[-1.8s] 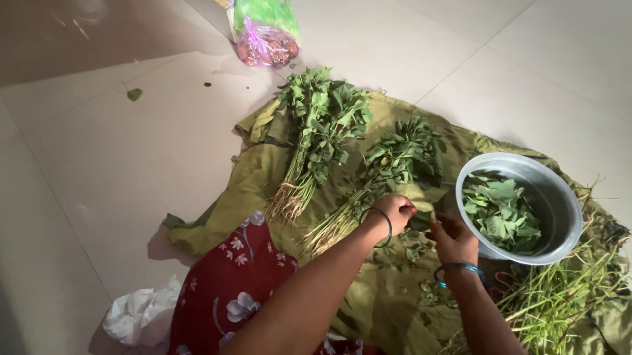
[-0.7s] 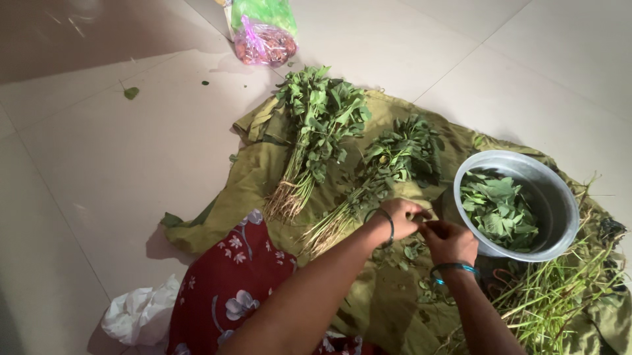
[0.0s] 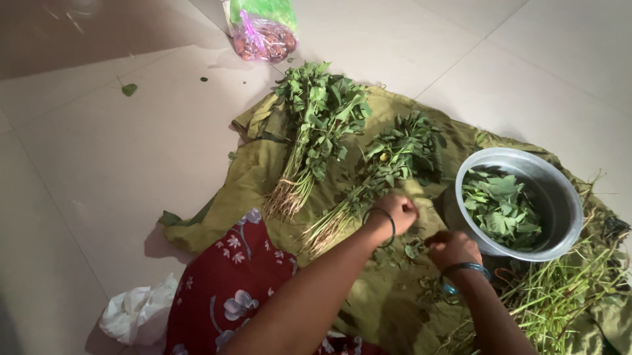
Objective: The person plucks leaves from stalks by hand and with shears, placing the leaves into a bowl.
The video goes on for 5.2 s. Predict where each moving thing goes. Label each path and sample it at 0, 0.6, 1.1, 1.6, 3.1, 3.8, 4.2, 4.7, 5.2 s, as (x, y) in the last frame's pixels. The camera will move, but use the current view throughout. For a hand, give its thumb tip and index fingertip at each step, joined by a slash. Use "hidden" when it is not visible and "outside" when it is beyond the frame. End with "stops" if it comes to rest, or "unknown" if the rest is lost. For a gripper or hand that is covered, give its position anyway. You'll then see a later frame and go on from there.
left hand: (416, 212)/(413, 213) (408, 227)/(409, 226) (411, 224)/(409, 224) (414, 223)/(414, 223) (419, 214)/(418, 221) (416, 230)/(411, 229) (420, 241)/(415, 233) (430, 231)/(429, 228) (428, 233)/(425, 235)
right hand: (435, 246)/(427, 240) (409, 236)/(417, 235) (425, 233)/(429, 228) (434, 240)/(435, 224) (440, 233)/(447, 235) (435, 236)/(430, 236) (437, 232)/(430, 231) (442, 230)/(436, 226) (436, 230)/(431, 227)

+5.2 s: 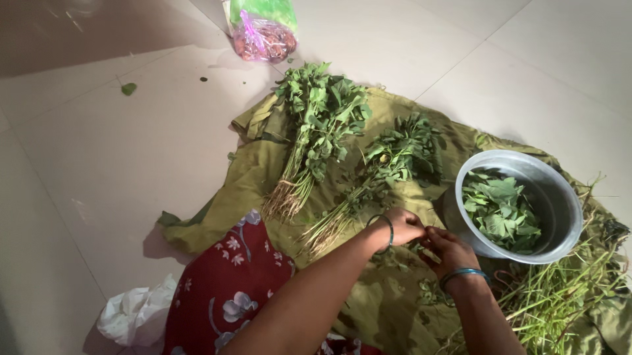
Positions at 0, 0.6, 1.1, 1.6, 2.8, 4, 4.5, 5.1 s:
left hand: (424, 234)/(421, 236) (413, 213)/(409, 216) (414, 235)/(405, 235) (414, 228)/(408, 230) (418, 199)/(420, 199) (397, 239)/(401, 236) (401, 244)/(407, 239) (403, 237)/(407, 232)
right hand: (433, 231)/(427, 228) (391, 251)/(403, 257) (411, 237)/(413, 234) (412, 238)/(410, 239) (435, 248)/(436, 249) (406, 246)/(410, 251) (414, 246)/(414, 240) (437, 251)/(437, 242)

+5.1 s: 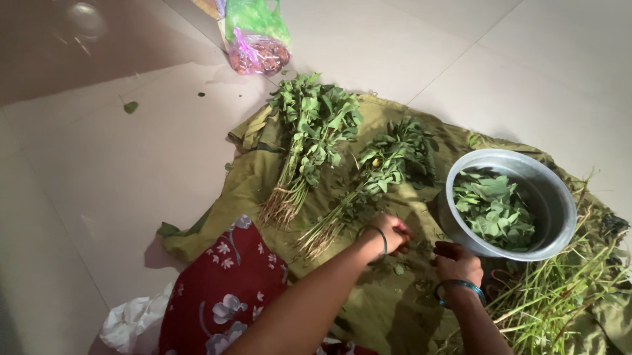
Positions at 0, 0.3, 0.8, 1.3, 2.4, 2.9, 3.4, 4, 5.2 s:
metal bowl: (511, 205) (511, 205) (511, 205) (511, 205) (512, 215) (489, 222) (480, 226) stops
left hand: (406, 240)/(410, 235) (405, 238)/(414, 232) (420, 238)/(424, 242) (421, 264)/(416, 265) (456, 214)/(436, 186) (431, 216)/(419, 195) (422, 215)/(421, 188) (452, 204)/(465, 174) (450, 191)/(451, 169)
right hand: (441, 252)/(440, 243) (421, 246)/(421, 246) (428, 244)/(428, 245) (435, 261)/(432, 266) (423, 263)/(430, 262) (455, 237)/(490, 205) (442, 251)/(464, 207) (474, 239)/(498, 190) (490, 191)/(494, 184)

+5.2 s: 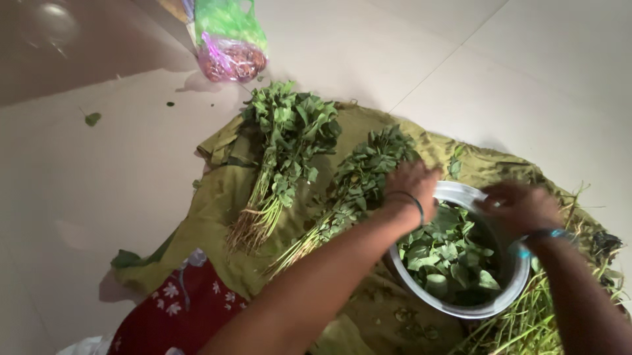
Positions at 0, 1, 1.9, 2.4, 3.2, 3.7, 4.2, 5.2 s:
metal bowl: (459, 250) (451, 234) (474, 258) (474, 258) (474, 258) (474, 258) (474, 258) (500, 207)
left hand: (431, 207)/(433, 182) (435, 206)/(425, 218) (406, 183)/(409, 195) (401, 226)/(407, 232) (393, 253)/(395, 254) (392, 268)/(384, 273) (382, 279)/(374, 268) (454, 209)/(445, 215)
right hand: (477, 206)/(481, 197) (459, 179)/(461, 179) (429, 180)/(432, 166) (405, 217)/(406, 215) (401, 253)/(398, 245) (395, 270)/(395, 271) (391, 292)/(393, 288) (503, 238)/(492, 242)

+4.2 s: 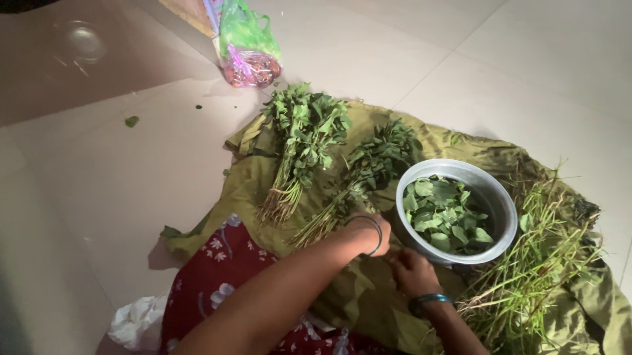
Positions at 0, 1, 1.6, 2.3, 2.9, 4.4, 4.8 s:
metal bowl: (455, 213) (476, 176) stops
left hand: (387, 245)/(380, 239) (444, 188)/(437, 196) (415, 265)/(410, 246) (440, 293)/(440, 283) (419, 255)/(416, 237) (405, 274)/(398, 266) (386, 249)/(375, 242)
right hand: (396, 256)/(397, 255) (485, 208)/(478, 214) (445, 269)/(447, 253) (432, 239)/(441, 232) (426, 227)/(425, 219) (428, 262)/(439, 256) (409, 287)/(416, 284)

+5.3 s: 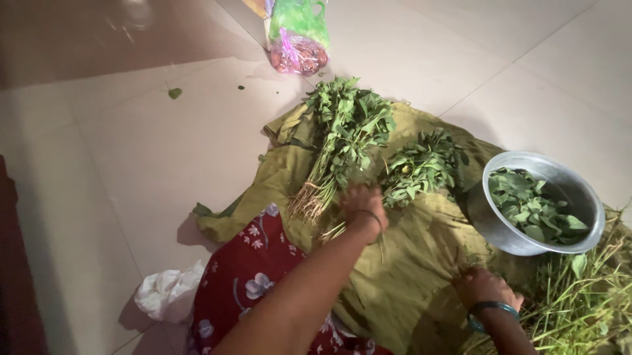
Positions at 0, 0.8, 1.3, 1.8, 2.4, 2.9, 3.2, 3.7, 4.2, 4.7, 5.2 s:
thick tied bunch of leafy greens: (342, 141) (342, 141) (342, 141) (342, 141) (342, 147) (394, 191) (388, 198) (392, 201) (385, 196) stops
slim bunch of leafy greens: (407, 179) (453, 195) (471, 197) (457, 194) (448, 196) (459, 192) (437, 214) (436, 213) (430, 199) (435, 199) (435, 194)
orange-handled shears: hidden hidden hidden hidden hidden hidden hidden hidden (502, 301) (525, 291) (473, 261)
left hand: (380, 217)/(373, 195) (425, 240)/(417, 225) (376, 213)/(369, 197) (386, 223)/(387, 206) (338, 185)/(321, 167) (400, 231)/(378, 202) (391, 226)/(366, 209) (382, 229)/(369, 210) (405, 276)/(421, 244) (406, 272)/(423, 249) (460, 244)/(447, 237)
right hand: (453, 280)/(464, 273) (445, 247)/(459, 243) (464, 233)/(478, 231) (453, 236)/(465, 228) (446, 234)/(454, 228) (442, 225)/(460, 222) (418, 251)/(443, 240) (413, 252)/(439, 235) (514, 318)/(522, 297) (526, 302)/(529, 290) (474, 267)/(478, 266)

